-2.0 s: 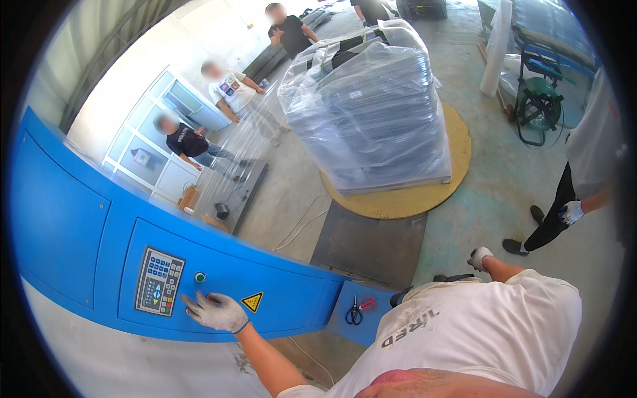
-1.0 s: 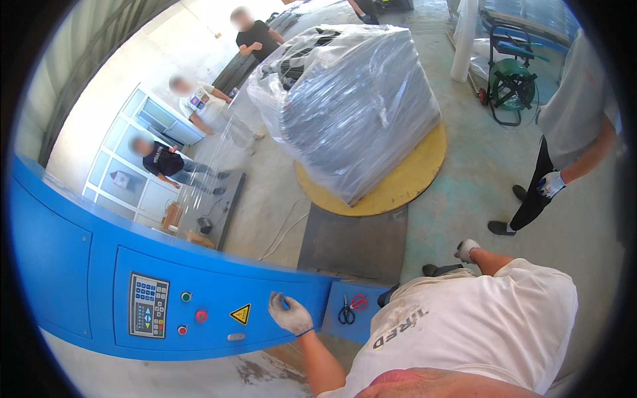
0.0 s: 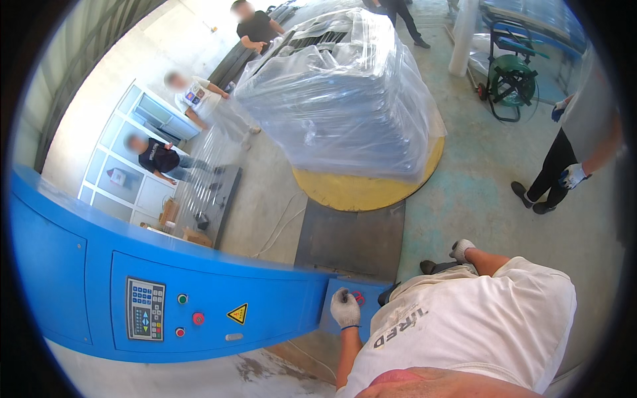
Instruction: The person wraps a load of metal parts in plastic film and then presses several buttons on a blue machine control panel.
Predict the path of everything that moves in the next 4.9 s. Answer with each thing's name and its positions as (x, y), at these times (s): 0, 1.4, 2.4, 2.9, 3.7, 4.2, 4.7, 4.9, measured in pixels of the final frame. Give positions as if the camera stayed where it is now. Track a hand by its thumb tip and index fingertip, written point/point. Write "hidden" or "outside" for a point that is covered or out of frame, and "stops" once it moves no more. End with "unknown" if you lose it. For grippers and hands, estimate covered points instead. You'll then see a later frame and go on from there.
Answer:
left hand: (347, 295)/(346, 292) (356, 291)/(355, 288) (324, 296)/(321, 292) (329, 291)/(326, 287) (203, 314)/(191, 313) (175, 310)/(166, 308) (179, 312)/(171, 309) (181, 315)/(174, 311)
right hand: (450, 257)/(454, 251) (448, 257)/(451, 251) (448, 258)/(452, 255) (448, 258)/(452, 252) (448, 246)/(447, 240) stops

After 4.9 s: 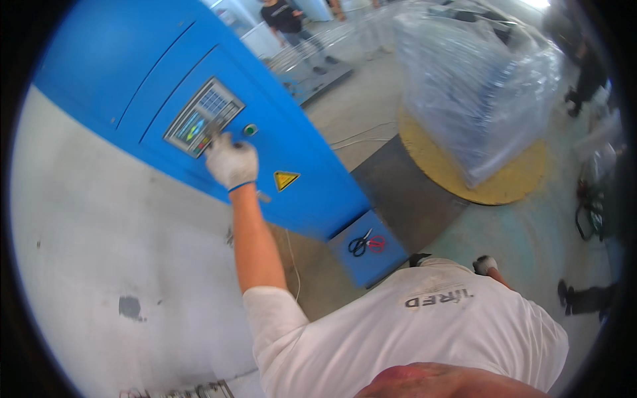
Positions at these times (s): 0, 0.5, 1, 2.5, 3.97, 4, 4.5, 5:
left hand: (235, 143)/(229, 137) (234, 136)/(226, 126) (233, 141)/(225, 132) (239, 143)/(232, 134) (261, 150)/(254, 142) (261, 150)/(254, 142) (262, 151)/(256, 144) (263, 156)/(257, 149)

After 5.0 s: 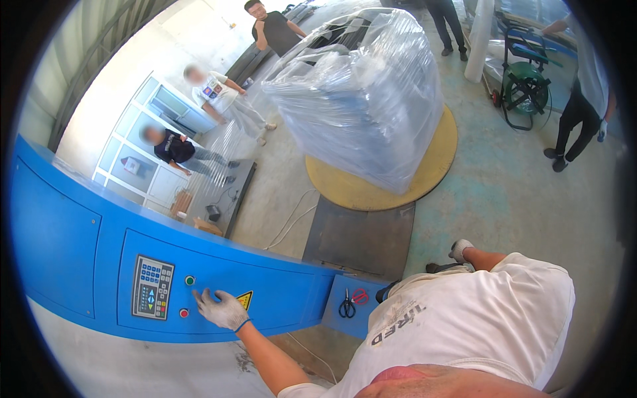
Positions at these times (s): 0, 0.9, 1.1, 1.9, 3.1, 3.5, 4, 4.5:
left hand: (214, 294)/(207, 291) (217, 291)/(211, 289) (219, 292)/(213, 290) (224, 294)/(218, 291) (211, 293)/(199, 290) (189, 292)/(178, 289) (195, 293)/(189, 291) (193, 297)/(182, 292)

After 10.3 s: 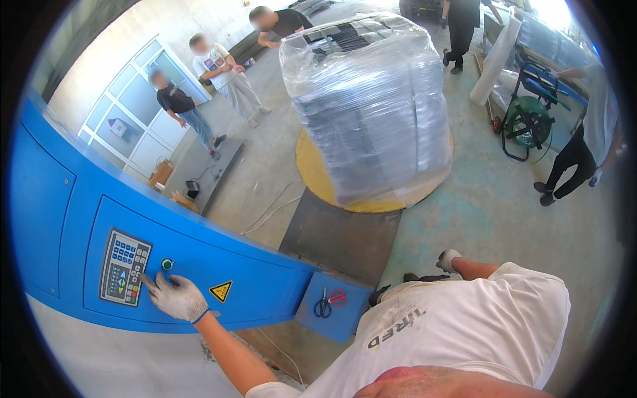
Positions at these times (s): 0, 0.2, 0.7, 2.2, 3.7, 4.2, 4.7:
left hand: (168, 281)/(159, 275) (167, 281)/(159, 275) (168, 281)/(161, 276) (168, 278)/(159, 273) (158, 279)/(147, 279) (162, 287)/(161, 289) (162, 286)/(156, 281)

